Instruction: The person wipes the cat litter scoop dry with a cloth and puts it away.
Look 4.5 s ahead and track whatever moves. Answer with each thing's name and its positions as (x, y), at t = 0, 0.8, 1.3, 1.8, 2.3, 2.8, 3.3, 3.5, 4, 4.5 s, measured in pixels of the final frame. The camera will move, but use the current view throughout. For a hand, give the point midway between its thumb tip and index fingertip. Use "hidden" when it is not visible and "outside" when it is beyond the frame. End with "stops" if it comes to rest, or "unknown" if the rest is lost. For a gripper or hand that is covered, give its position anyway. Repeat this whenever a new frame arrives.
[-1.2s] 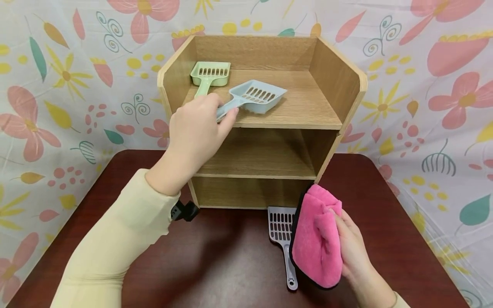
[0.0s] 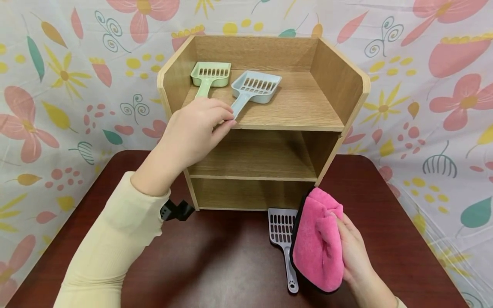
light blue litter scoop: (253, 89) (248, 79) stops
pink cloth with black trim: (317, 240) (315, 241) (315, 242) (317, 242) (319, 240) (320, 240) (322, 239) (323, 239) (324, 238) (328, 236)
left hand: (242, 122) (258, 107) (260, 102) (260, 101) (255, 114) (254, 146) (253, 174) (255, 182) (265, 201) (281, 240)
right hand: (335, 210) (334, 212) (333, 212) (336, 213) (338, 212) (338, 211) (342, 213) (343, 212) (345, 212) (351, 209)

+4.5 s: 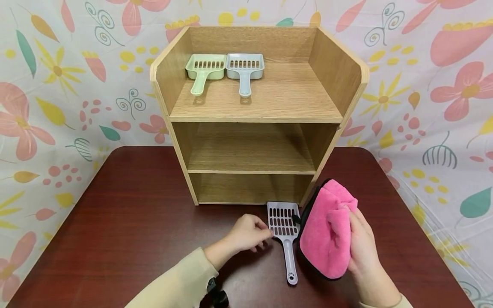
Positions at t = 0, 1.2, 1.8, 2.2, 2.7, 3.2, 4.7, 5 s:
lavender litter scoop: (284, 227) (285, 225) (284, 220) (275, 218) (276, 226) (270, 219) (273, 237) (272, 243)
pink cloth with black trim: (327, 229) (326, 228) (330, 226) (331, 224) (305, 218) (293, 219) (296, 229) (286, 231)
left hand: (280, 234) (298, 258) (274, 241) (264, 229) (264, 232) (261, 228) (260, 234) (260, 237)
right hand: (349, 202) (347, 202) (353, 201) (352, 200) (316, 208) (304, 205) (293, 215) (281, 217)

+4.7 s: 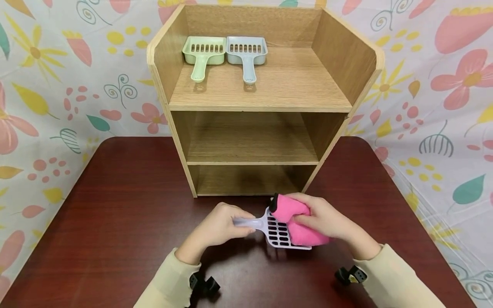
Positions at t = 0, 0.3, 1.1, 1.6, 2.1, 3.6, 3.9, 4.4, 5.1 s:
lavender litter scoop: (279, 231) (278, 236) (275, 224) (276, 234) (276, 232) (274, 228) (274, 222) (270, 210) (271, 190)
pink cloth with black trim: (299, 221) (289, 223) (298, 212) (286, 219) (286, 216) (287, 215) (300, 212) (303, 210) (301, 205)
left hand: (263, 227) (263, 230) (257, 221) (261, 227) (261, 224) (258, 220) (255, 217) (251, 210) (251, 201)
right hand: (296, 207) (284, 210) (296, 203) (284, 209) (285, 207) (282, 205) (294, 200) (306, 192) (319, 183)

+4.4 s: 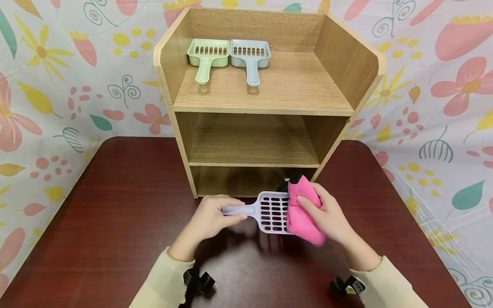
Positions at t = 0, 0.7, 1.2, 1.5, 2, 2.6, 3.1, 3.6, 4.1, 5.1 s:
lavender litter scoop: (271, 212) (272, 192) (270, 172) (275, 165) (272, 171) (269, 179) (260, 188) (250, 198) (259, 195) (268, 200)
pink cloth with black trim: (303, 212) (301, 207) (295, 190) (288, 188) (300, 185) (304, 192) (296, 195) (278, 208) (287, 210) (296, 214)
left hand: (252, 211) (252, 202) (254, 193) (260, 188) (255, 192) (247, 192) (241, 195) (249, 202) (254, 203) (256, 205)
right hand: (307, 194) (320, 186) (316, 179) (309, 177) (322, 170) (316, 169) (303, 179) (278, 202) (289, 204) (296, 207)

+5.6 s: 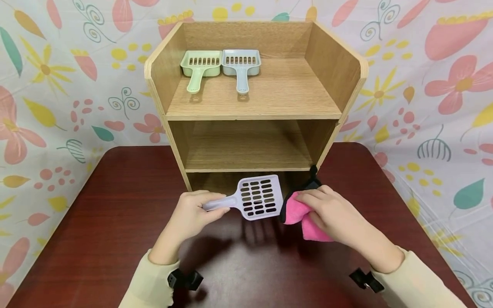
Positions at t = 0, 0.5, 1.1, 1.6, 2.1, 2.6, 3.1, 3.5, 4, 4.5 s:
lavender litter scoop: (254, 198) (261, 207) (262, 208) (260, 209) (266, 214) (261, 204) (264, 179) (272, 165) (290, 139) (294, 105)
pink cloth with black trim: (306, 215) (308, 219) (305, 223) (309, 228) (306, 233) (306, 224) (313, 225) (312, 227) (312, 230) (313, 233)
left hand: (233, 204) (238, 211) (238, 212) (235, 213) (241, 216) (236, 209) (235, 191) (240, 177) (254, 152) (263, 123)
right hand: (311, 203) (306, 201) (304, 204) (305, 207) (294, 210) (303, 201) (316, 206) (316, 208) (315, 212) (317, 212)

